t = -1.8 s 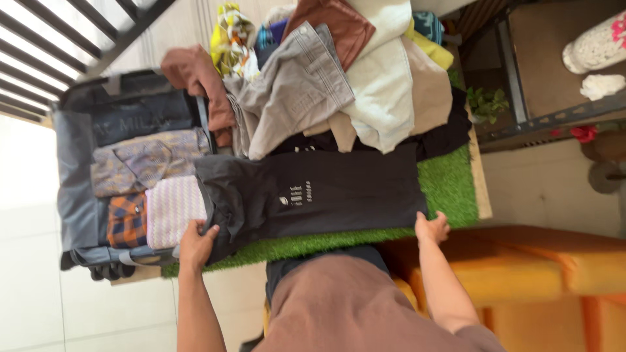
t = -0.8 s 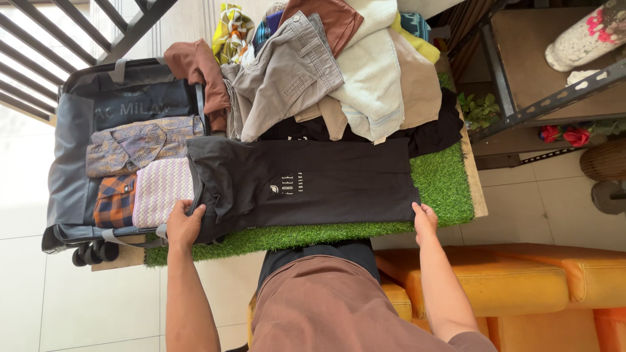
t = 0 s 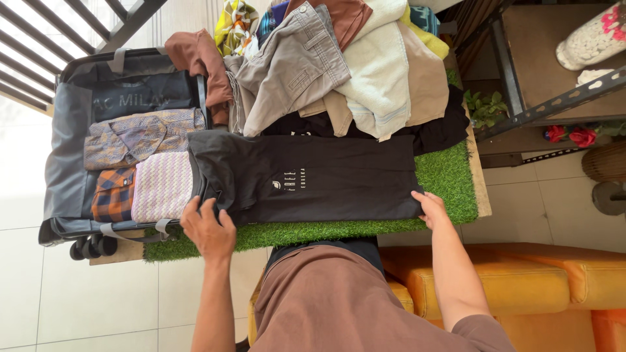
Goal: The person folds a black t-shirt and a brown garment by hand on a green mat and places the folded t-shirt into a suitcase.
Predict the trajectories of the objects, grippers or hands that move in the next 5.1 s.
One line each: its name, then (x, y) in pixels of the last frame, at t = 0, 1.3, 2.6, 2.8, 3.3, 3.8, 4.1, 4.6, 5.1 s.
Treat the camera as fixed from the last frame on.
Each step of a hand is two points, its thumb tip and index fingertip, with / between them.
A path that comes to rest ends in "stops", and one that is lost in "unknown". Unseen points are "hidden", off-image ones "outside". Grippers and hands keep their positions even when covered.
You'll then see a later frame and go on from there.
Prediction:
black t-shirt with small white logo: (301, 181) (302, 181) (298, 180) (297, 179) (281, 182) stops
left hand: (223, 211)/(212, 199) (250, 214)/(250, 204) (270, 218)/(270, 207) (292, 218)/(292, 206) (332, 171)/(333, 163) (341, 168)/(337, 159) (339, 162)/(342, 157) (332, 159)/(333, 156) (330, 157)/(332, 155)
right hand: (414, 190)/(417, 191) (406, 185)/(411, 159) (404, 172)/(411, 148) (393, 174)/(402, 148) (344, 193)/(342, 162) (335, 203)/(326, 181) (333, 202)/(333, 179) (342, 212)/(348, 186) (348, 215)/(354, 203)

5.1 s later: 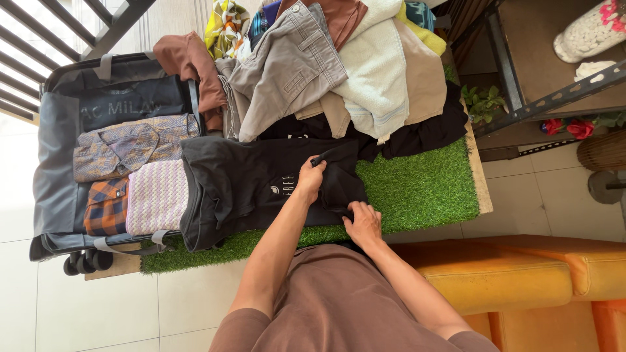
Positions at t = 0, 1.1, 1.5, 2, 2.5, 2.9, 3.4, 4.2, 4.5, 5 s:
black t-shirt with small white logo: (272, 188) (269, 182) (257, 183) (256, 189) (260, 185) (262, 186) (258, 190) (287, 198) (307, 197) (328, 207)
left hand: (325, 161)/(326, 158) (254, 144)/(254, 144) (213, 145)/(208, 144) (208, 172)/(191, 166) (217, 192)/(201, 189) (225, 208)/(199, 194) (309, 241)/(304, 223) (311, 251)/(313, 243) (327, 254)/(328, 245) (303, 264)/(303, 255)
right hand: (345, 218)/(350, 207) (265, 232)/(269, 223) (229, 239)/(231, 229) (289, 204)/(291, 186) (309, 203)/(308, 198) (316, 202)/(312, 200) (306, 210)/(302, 208) (347, 165)/(344, 162) (370, 165)/(366, 162) (401, 196)/(399, 183)

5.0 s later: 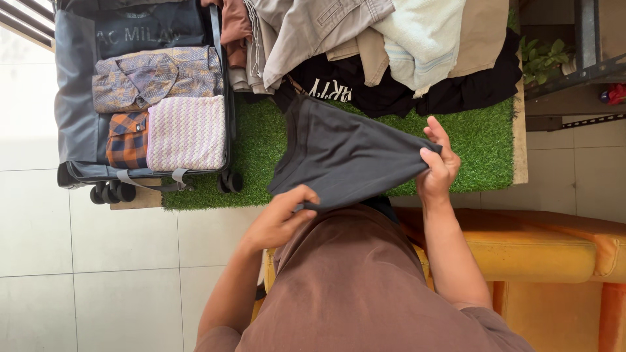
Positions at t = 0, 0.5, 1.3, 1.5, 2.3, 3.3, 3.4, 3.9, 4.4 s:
black t-shirt with small white logo: (344, 156) (355, 180) (332, 166) (331, 159) (328, 147) (332, 148) stops
left hand: (314, 212)/(314, 202) (282, 185)/(278, 179) (292, 202)/(292, 197) (289, 188)/(289, 183) (281, 133)/(272, 129) (291, 143)/(284, 146) (293, 141)/(290, 146) (286, 145)/(282, 147) (325, 155)/(322, 137)
right hand: (426, 151)/(424, 137) (447, 131)/(435, 131) (392, 189)/(393, 197) (386, 185)/(391, 182) (374, 128)/(379, 125) (375, 142)/(377, 146) (372, 141)/(372, 145) (375, 145)/(382, 146) (347, 153)/(351, 136)

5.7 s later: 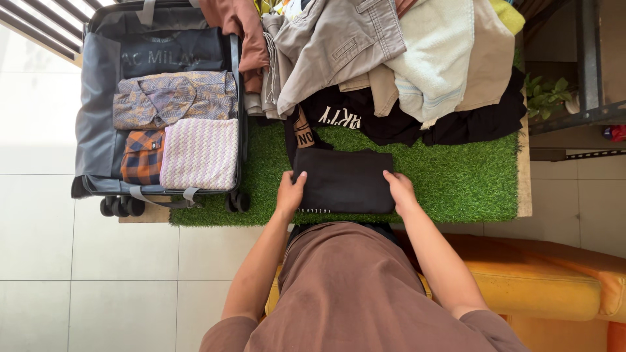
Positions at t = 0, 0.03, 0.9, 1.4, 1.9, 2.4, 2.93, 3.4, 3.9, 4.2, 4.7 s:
black t-shirt with small white logo: (343, 181) (344, 181) (352, 178) (346, 192) (347, 187) (349, 180) (345, 183) (349, 187) (351, 170) stops
left hand: (303, 173)/(295, 172) (304, 172)/(297, 172) (299, 191)/(306, 180) (299, 217)/(306, 199) (302, 209)/(307, 196) (309, 176)/(305, 179) (307, 188)/(304, 188) (308, 171)/(301, 172) (309, 150)/(302, 150) (309, 142)/(299, 145) (310, 147)/(298, 146)
right hand: (385, 171)/(393, 172) (385, 171)/(392, 172) (397, 184)/(396, 178) (392, 213)/(390, 200) (389, 209)/(389, 199) (383, 193)/(385, 173) (386, 206)/(383, 198) (388, 182)/(388, 179) (397, 156)/(398, 154) (393, 150)/(394, 149) (392, 154)/(400, 152)

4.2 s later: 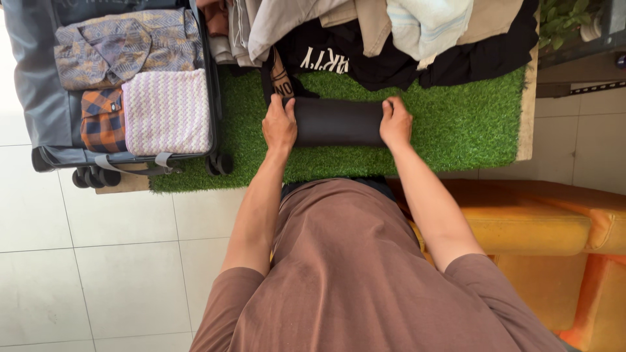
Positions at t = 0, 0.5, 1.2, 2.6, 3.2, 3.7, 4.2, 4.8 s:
black t-shirt with small white logo: (337, 122) (340, 122) (338, 125) (132, 77) outside outside outside outside
left hand: (292, 98)/(281, 102) (294, 104)/(280, 103) (288, 111)/(281, 116) (62, 81)/(63, 86) outside outside outside (130, 4)/outside
right hand: (386, 102)/(388, 100) (386, 106)/(394, 104) (383, 115)/(386, 128) (217, 53)/(229, 48) outside outside outside (141, 9)/outside

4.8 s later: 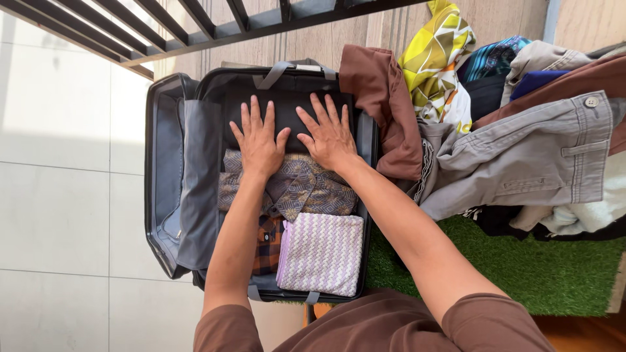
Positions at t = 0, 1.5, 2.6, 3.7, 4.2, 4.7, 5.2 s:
reddish-brown garment: (582, 83) (582, 83) (582, 83) (597, 67) (596, 155) (594, 250) outside
left hand: (289, 130)/(271, 102) (376, 255)/(373, 241) (433, 301)/(429, 281) (434, 287)/(432, 270) (442, 291)/(440, 272) (457, 305)/(458, 288) outside/(504, 339)
right hand: (299, 136)/(299, 107) (509, 246)/(513, 236) (604, 165)/outside (624, 74)/(619, 73) unknown

